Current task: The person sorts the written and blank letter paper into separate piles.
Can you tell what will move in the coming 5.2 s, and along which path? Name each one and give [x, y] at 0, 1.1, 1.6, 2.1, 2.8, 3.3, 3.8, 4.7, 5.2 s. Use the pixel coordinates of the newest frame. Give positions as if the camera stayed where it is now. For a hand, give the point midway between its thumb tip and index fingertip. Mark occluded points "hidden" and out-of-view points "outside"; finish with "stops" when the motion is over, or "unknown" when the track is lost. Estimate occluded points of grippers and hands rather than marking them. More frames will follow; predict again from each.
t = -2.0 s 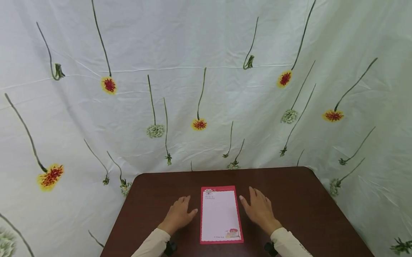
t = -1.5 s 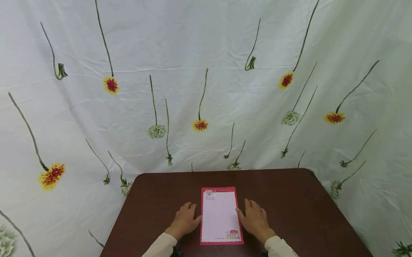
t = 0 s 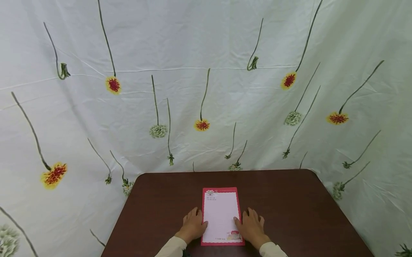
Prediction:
red-bordered letter paper with writing: [221, 216] [222, 215] [222, 216] [220, 213] [206, 212] [188, 213] [175, 215] [168, 219] [168, 219]
left hand: [196, 216] [198, 218] [198, 217] [199, 212] [181, 213] [162, 217] [147, 221] [140, 227] [139, 228]
right hand: [232, 216] [228, 215] [228, 214] [226, 208] [216, 207] [197, 208] [184, 212] [178, 216] [178, 219]

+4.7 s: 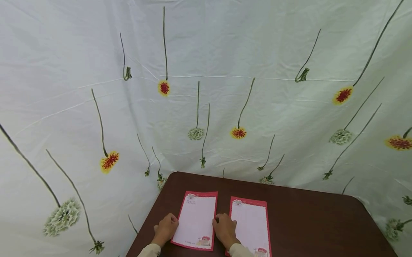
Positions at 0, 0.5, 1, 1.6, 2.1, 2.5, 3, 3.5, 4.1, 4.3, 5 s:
left hand: [170, 222] [169, 223] [170, 220] [199, 215] [217, 218] [221, 220] [223, 222] [224, 223] [225, 222] stops
right hand: [205, 218] [205, 222] [210, 216] [242, 212] [261, 222] [262, 228] [261, 228] [258, 229] [258, 227] stops

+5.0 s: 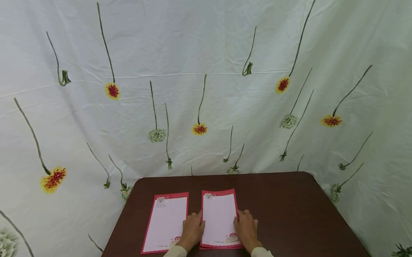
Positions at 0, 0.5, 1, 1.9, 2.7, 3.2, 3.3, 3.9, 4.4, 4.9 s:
blank red-bordered letter paper: [220, 218] [220, 217] [231, 211] [260, 207] [270, 211] [270, 214] stops
left hand: [196, 216] [197, 214] [208, 209] [237, 211] [249, 216] [249, 220] [249, 221] [250, 225] [251, 227] [246, 220]
right hand: [228, 214] [227, 212] [238, 204] [269, 202] [278, 205] [278, 208] [278, 209] [277, 213] [277, 215] [270, 208]

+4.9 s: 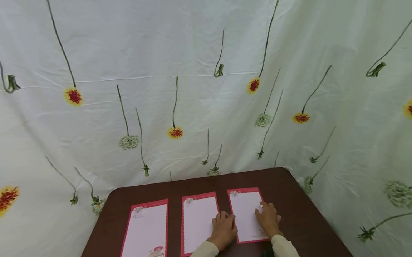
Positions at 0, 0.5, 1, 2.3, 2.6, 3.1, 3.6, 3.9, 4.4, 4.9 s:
red-bordered letter paper with short writing: [202, 223] [202, 223] [202, 223] [200, 224] [200, 225] [200, 223] [198, 218] [190, 217] [175, 216] [162, 219]
left hand: [227, 221] [205, 216] [181, 221] [177, 225] [177, 225] [177, 223] [173, 217] [165, 216] [148, 217] [135, 220]
right hand: [250, 207] [227, 200] [213, 208] [209, 219] [209, 219] [209, 215] [206, 212] [200, 210] [185, 209] [173, 211]

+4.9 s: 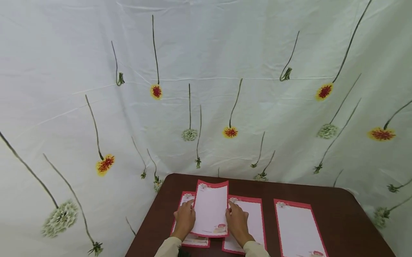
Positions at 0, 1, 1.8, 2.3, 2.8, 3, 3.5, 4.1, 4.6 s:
red-bordered letter paper with short writing: [210, 208] [195, 214] [194, 217] stops
left hand: [186, 203] [171, 208] [170, 213] [170, 216] [169, 216] [171, 214] [188, 209] [213, 213] [216, 216]
right hand: [219, 205] [203, 210] [202, 214] [201, 218] [203, 217] [207, 213] [229, 206] [256, 213] [257, 219]

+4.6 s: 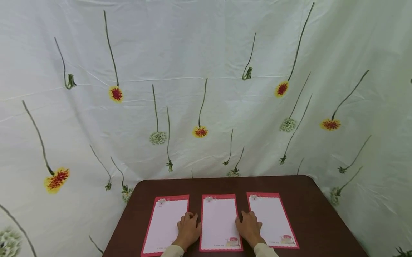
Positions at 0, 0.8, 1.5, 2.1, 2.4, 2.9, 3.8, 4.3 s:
blank red-bordered letter paper: [220, 222] [220, 222] [220, 222] [221, 220] [221, 220] [232, 217] [256, 217] [266, 217]
left hand: [192, 219] [195, 218] [195, 219] [196, 217] [196, 215] [206, 212] [231, 213] [241, 215]
right hand: [231, 215] [229, 217] [227, 218] [228, 213] [228, 211] [239, 207] [264, 207] [274, 209]

